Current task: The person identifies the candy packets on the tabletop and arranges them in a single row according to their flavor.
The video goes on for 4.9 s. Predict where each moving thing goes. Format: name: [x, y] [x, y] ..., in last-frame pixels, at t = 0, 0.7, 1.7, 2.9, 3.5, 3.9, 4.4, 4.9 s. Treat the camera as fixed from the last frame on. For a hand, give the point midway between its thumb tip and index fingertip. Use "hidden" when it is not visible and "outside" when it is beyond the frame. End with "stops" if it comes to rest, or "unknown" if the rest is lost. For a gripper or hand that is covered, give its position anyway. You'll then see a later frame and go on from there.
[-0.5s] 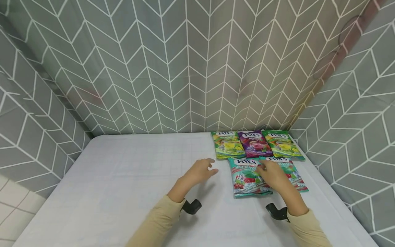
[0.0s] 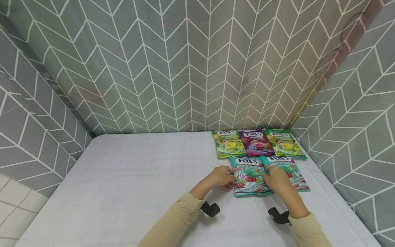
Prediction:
teal Fox's Mint Blossom candy packets: [251, 177] [250, 177] [246, 178] [234, 177] [193, 167] [165, 160] [146, 156] [133, 156]
left hand: [235, 179] [236, 176] [233, 175] [221, 175] [179, 167] [149, 162] [129, 160] [113, 160]
right hand: [266, 174] [265, 173] [261, 174] [244, 173] [204, 164] [175, 164] [154, 162] [140, 163]

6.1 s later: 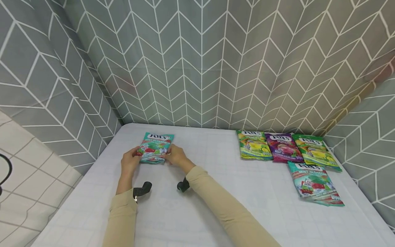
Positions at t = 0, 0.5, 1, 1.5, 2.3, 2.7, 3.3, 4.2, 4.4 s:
teal Fox's Mint Blossom candy packets: [315, 183] [315, 183] [315, 183] [315, 183] [315, 183] [315, 183] [316, 183] [306, 189] [300, 190]
left hand: [135, 153] [135, 153] [132, 150] [151, 141] [235, 149] [273, 167] [292, 181] [289, 184] [283, 184]
right hand: [163, 156] [164, 157] [164, 158] [179, 165] [272, 166] [308, 170] [333, 177] [318, 188] [311, 188]

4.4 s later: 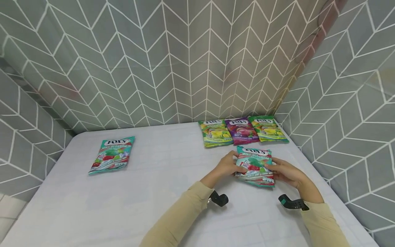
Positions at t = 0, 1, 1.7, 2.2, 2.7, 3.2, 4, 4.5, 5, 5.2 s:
teal Fox's Mint Blossom candy packets: [254, 166] [223, 162] [209, 159] [209, 158] [209, 157] [210, 157] [202, 158] [190, 156] [154, 153] [146, 150]
left hand: [243, 165] [213, 160] [201, 160] [202, 161] [201, 160] [201, 161] [191, 161] [174, 159] [136, 157] [129, 155]
right hand: [267, 163] [234, 160] [220, 156] [220, 158] [220, 157] [220, 157] [214, 158] [199, 154] [164, 152] [156, 149]

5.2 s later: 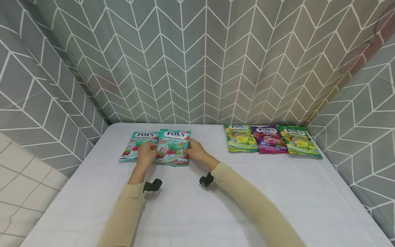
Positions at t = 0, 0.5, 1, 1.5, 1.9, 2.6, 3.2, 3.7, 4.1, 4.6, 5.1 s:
green-yellow Fox's Spring Tea candy packets: [241, 138] [241, 138] [241, 138] [241, 138] [241, 138] [241, 138] [241, 138] [241, 138] [242, 138] [240, 146] [233, 149]
left hand: [156, 149] [150, 147] [153, 146] [153, 146] [153, 146] [176, 136] [220, 138] [226, 139] [224, 139] [225, 143] [219, 145]
right hand: [181, 147] [176, 147] [177, 142] [177, 144] [178, 144] [211, 146] [249, 137] [251, 137] [252, 135] [247, 141] [242, 142]

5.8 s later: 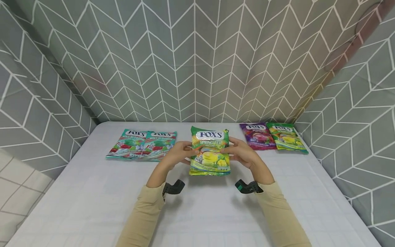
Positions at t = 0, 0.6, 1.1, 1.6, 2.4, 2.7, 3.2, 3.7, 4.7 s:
green-yellow Fox's Spring Tea candy packets: [210, 151] [209, 153] [209, 152] [209, 153] [205, 156] [197, 154] [189, 147] stops
left hand: [196, 149] [197, 151] [198, 149] [198, 149] [191, 155] [182, 153] [176, 146] [175, 146] [177, 140]
right hand: [220, 144] [217, 150] [217, 151] [217, 151] [213, 151] [204, 150] [196, 144] [196, 141] [195, 137]

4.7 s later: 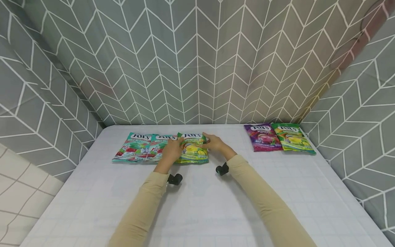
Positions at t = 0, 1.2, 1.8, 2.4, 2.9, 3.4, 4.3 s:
left hand: [181, 142] [181, 141] [181, 141] [209, 135] [260, 142] [281, 149] [282, 148]
right hand: [199, 139] [200, 139] [200, 140] [233, 149] [294, 137] [313, 141] [313, 148]

